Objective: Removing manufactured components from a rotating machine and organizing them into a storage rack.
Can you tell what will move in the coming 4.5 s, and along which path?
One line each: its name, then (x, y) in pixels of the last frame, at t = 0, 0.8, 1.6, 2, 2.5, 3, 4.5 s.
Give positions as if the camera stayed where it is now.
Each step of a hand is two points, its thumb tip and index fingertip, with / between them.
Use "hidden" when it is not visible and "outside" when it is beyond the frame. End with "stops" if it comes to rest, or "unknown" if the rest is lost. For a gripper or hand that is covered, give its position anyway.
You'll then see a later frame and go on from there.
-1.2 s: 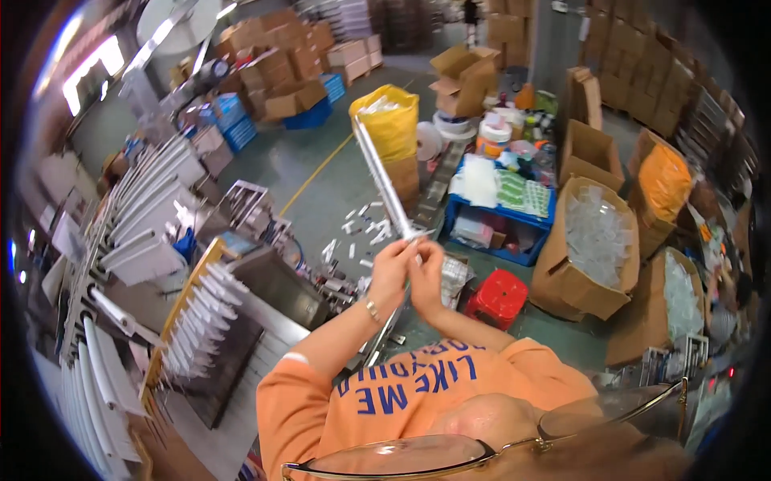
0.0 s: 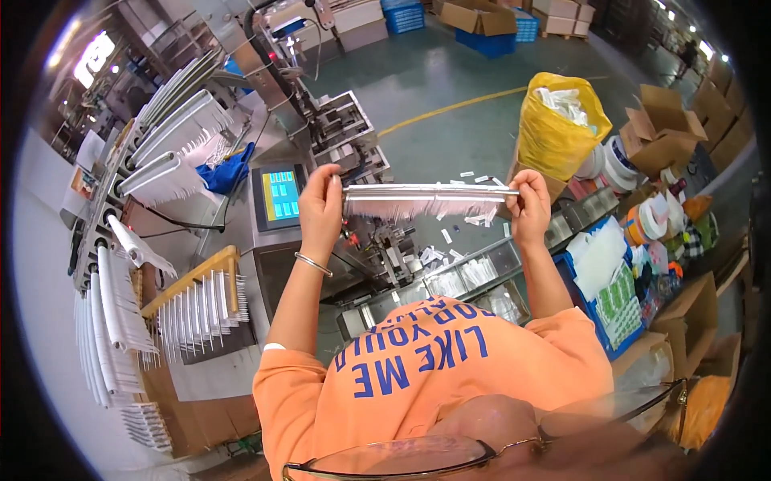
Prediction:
row of white packets: (424, 204) (425, 175) (303, 52) (236, 73) (193, 110) (192, 108) hidden
long metal holder rod: (429, 192) (425, 172) (310, 49) (240, 68) (208, 96) (235, 72) (321, 352)
left hand: (338, 178)/(341, 171) (343, 157)/(348, 154) (232, 80)/(229, 58) (257, 122)/(237, 111) (310, 271)/(300, 258) (319, 289)/(318, 283) (255, 386)/(254, 368)
right hand: (523, 184)/(519, 180) (517, 157)/(513, 151) (392, 23)/(379, 26) (296, 22)/(290, 27) (257, 34)/(251, 50) (253, 35)/(251, 56) (393, 379)/(372, 350)

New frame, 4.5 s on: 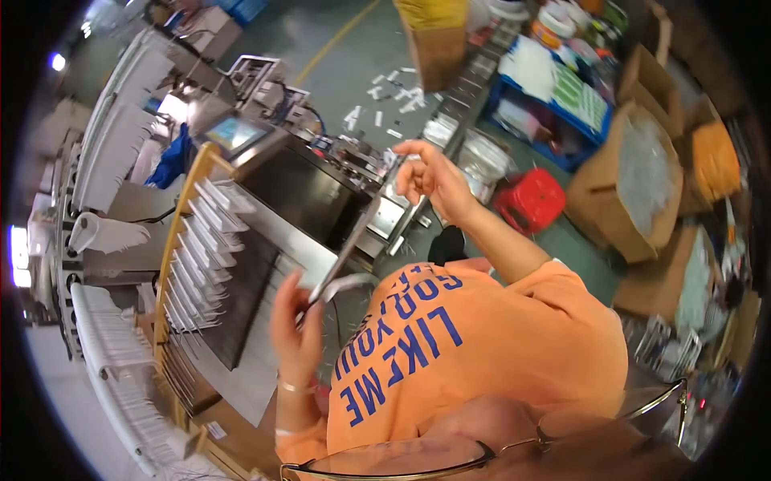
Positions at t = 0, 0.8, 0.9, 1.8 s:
long metal holder rod: (353, 238) (239, 298) stops
left hand: (310, 305)/(294, 273) (220, 355)/(214, 338) (240, 366)/(232, 352) (476, 218)/(472, 213)
right hand: (434, 151)/(395, 154) (546, 261)/(536, 265) (568, 254)/(559, 256) (516, 143)/(513, 146)

